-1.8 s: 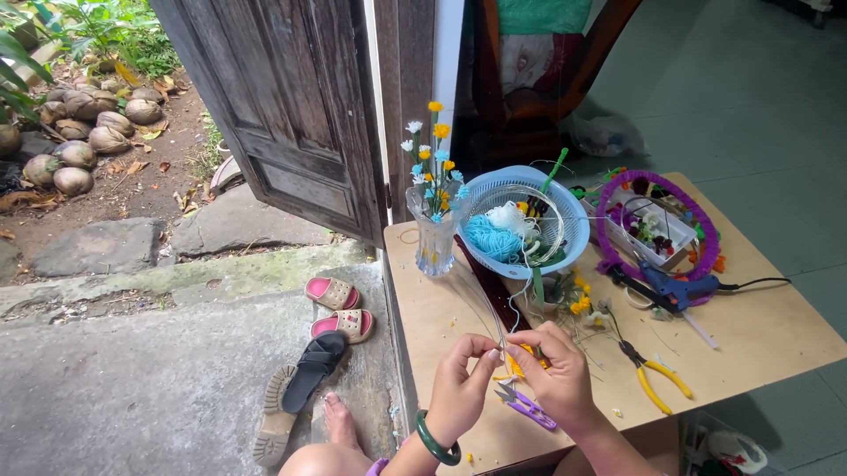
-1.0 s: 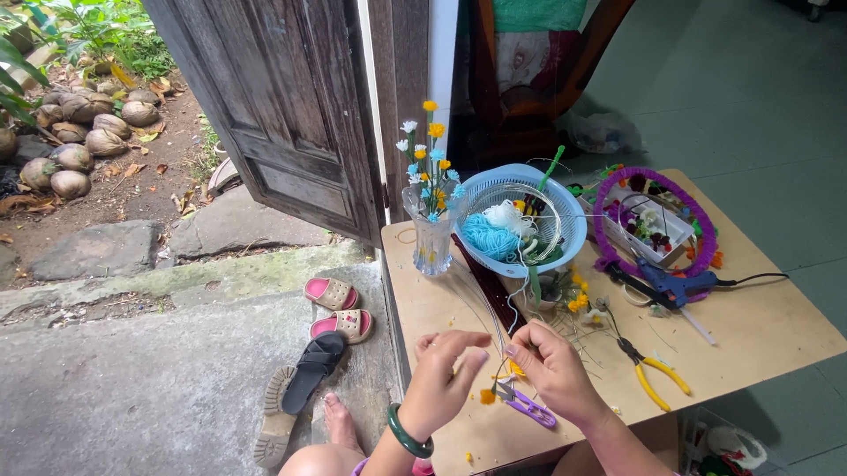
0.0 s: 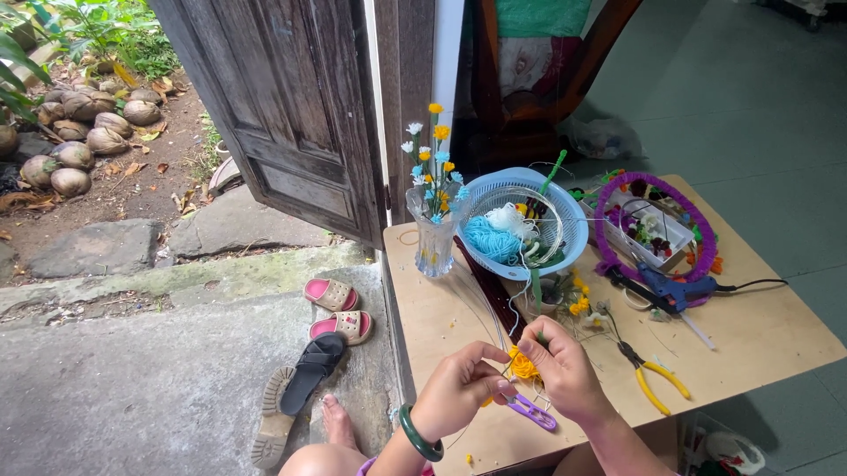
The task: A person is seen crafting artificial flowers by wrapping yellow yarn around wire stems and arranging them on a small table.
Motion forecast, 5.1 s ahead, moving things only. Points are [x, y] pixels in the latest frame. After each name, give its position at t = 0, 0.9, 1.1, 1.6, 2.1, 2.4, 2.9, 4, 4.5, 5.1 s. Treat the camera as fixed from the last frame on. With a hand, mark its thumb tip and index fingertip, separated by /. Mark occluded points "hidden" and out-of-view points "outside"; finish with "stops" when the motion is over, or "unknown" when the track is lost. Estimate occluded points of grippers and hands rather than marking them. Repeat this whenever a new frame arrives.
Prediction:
yellow yarn flower on wire stem: [488, 397] [470, 342] [469, 352] [473, 360] [467, 359] [463, 355] [473, 351] [478, 356] [479, 351] [488, 349]
green floral tape strip: [536, 286] [535, 283] [535, 287] [533, 291] [534, 298] [533, 300] [527, 304] [528, 302] [533, 296] [537, 299]
left hand: [501, 383]/[508, 363] [474, 339]/[478, 342] [494, 352]/[489, 353] [503, 368]/[505, 357] [493, 361]/[494, 360] [457, 333]/[477, 341] [469, 343]/[473, 338] [471, 345]/[470, 340] [476, 343]/[476, 339] [485, 347]/[483, 343]
right hand: [521, 343]/[522, 351] [508, 364]/[526, 303] [503, 371]/[517, 302] [508, 380]/[507, 309] [507, 366]/[504, 365] [505, 373]/[499, 367] [486, 393]/[483, 395] [499, 390]/[496, 394] [492, 372]/[482, 363] [488, 360]/[488, 349]

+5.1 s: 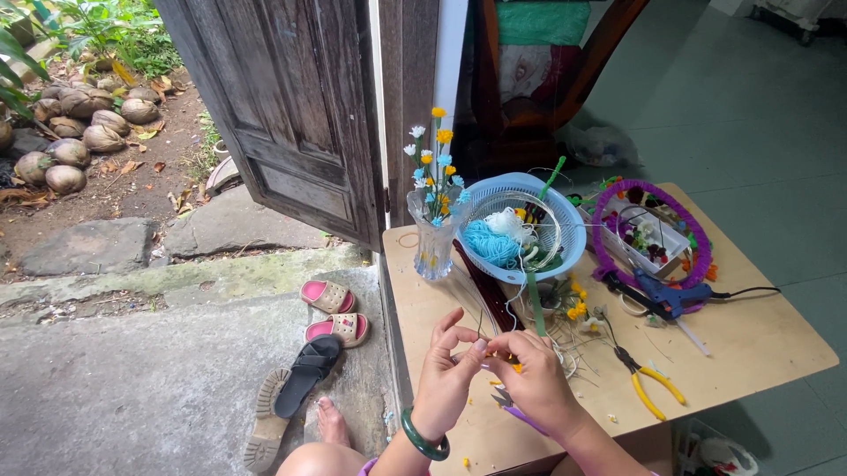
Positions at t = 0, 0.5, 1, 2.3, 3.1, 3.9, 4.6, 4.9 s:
yellow yarn flower on wire stem: [487, 352] [494, 344] [507, 337] [498, 341] [502, 343] [513, 356] [510, 347] [506, 344]
left hand: [484, 349]/[482, 346] [495, 362]/[496, 323] [500, 362]/[498, 350] [490, 361]/[495, 353] [491, 361]/[498, 360] [498, 372]/[497, 374] [509, 375]/[507, 359] [504, 364]/[502, 349]
right hand: [486, 363]/[487, 352] [495, 360]/[493, 350] [505, 349]/[501, 345] [502, 357]/[496, 349] [508, 361]/[499, 357] [514, 370]/[513, 365] [514, 363]/[515, 364] [513, 361]/[506, 360]

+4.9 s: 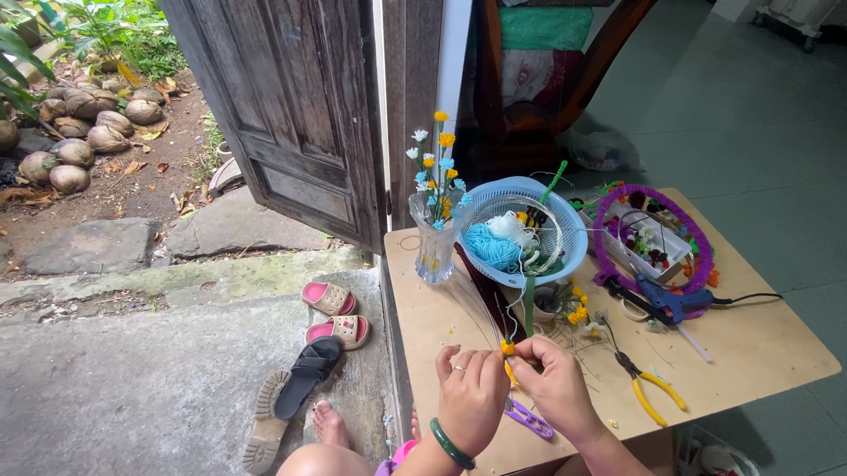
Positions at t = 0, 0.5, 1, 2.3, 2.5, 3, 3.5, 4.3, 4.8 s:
left hand: [504, 368]/[503, 353] [494, 374]/[503, 365] [500, 373]/[503, 372] [508, 383]/[510, 361] [508, 389]/[510, 361] [493, 367]/[500, 362] [501, 372]/[506, 370] [496, 377]/[496, 377] [501, 374]/[503, 364]

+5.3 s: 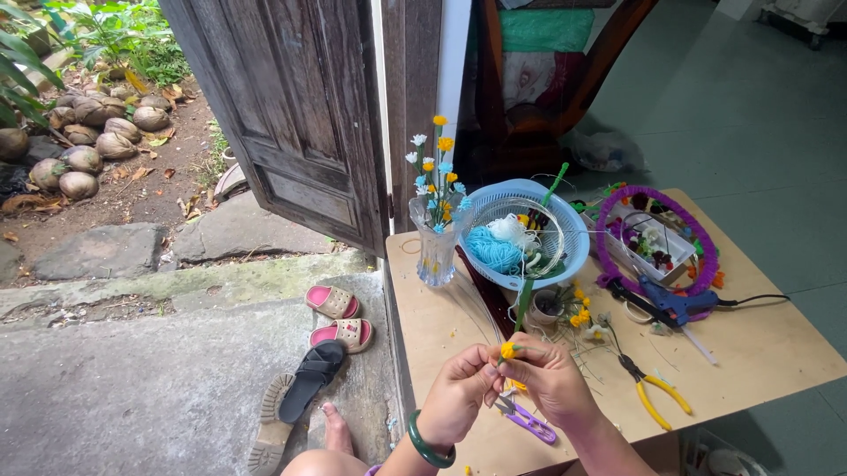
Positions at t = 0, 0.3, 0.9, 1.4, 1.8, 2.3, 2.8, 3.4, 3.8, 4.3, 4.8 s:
yellow yarn flower on wire stem: [508, 349] [509, 348] [486, 354] [480, 353] [476, 345] [490, 348] [484, 345] [490, 346] [480, 340] [489, 338] [479, 338]
left hand: [494, 369]/[502, 360] [498, 371]/[503, 355] [492, 365]/[488, 362] [486, 364]/[493, 366] [482, 356]/[487, 361] [492, 366]/[484, 354] [487, 362]/[496, 359] [498, 364]/[486, 351] [488, 359]/[497, 343] [490, 359]/[505, 339] [485, 351]/[494, 354]
right hand: [503, 366]/[495, 361] [508, 365]/[517, 363] [494, 368]/[493, 367] [489, 369]/[488, 379] [486, 364]/[480, 367] [495, 369]/[492, 365] [496, 371]/[494, 372] [498, 367]/[500, 363] [503, 364]/[495, 364] [503, 363]/[492, 353] [496, 364]/[486, 360]

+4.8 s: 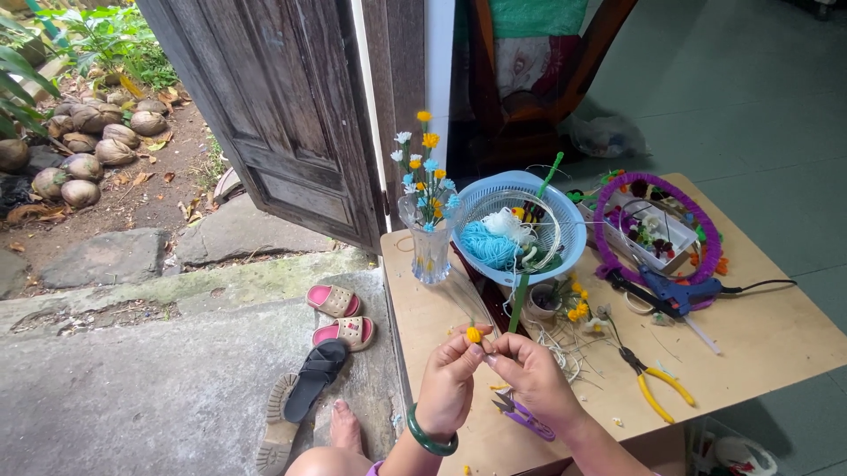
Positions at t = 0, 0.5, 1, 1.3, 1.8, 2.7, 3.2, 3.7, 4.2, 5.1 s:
left hand: [480, 348]/[489, 351] [483, 350]/[486, 341] [483, 350]/[490, 334] [484, 354]/[480, 342] [480, 348]/[475, 343] [483, 349]/[475, 343] [487, 351]/[478, 342] [487, 350]/[476, 330] [491, 353]/[482, 343] [486, 348]/[481, 338]

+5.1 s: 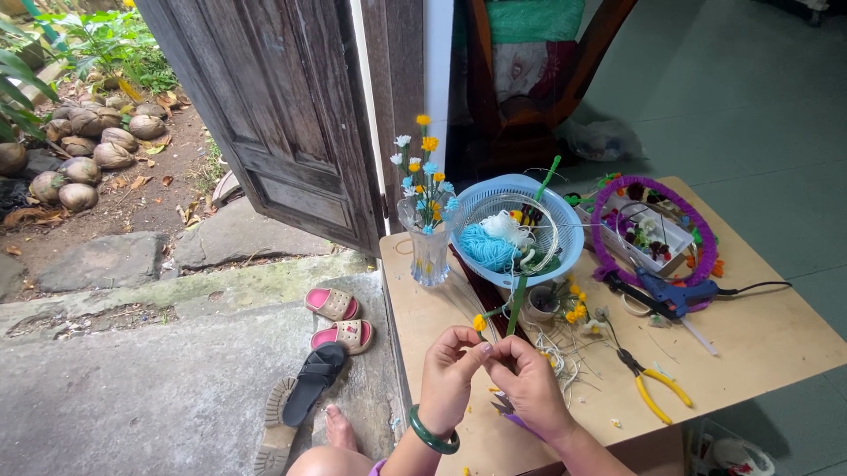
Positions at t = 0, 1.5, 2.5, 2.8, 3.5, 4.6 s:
yellow yarn flower on wire stem: [479, 323] [481, 313] [482, 305] [475, 316] [478, 311] [460, 312]
left hand: [485, 350]/[480, 341] [485, 348]/[492, 333] [493, 353]/[485, 337] [484, 351]/[486, 341] [488, 350]/[487, 340] [460, 357]/[465, 354]
right hand: [487, 364]/[487, 364] [490, 361]/[481, 348] [492, 360]/[492, 363] [485, 363]/[484, 364] [489, 359]/[493, 358] [479, 398]/[470, 381]

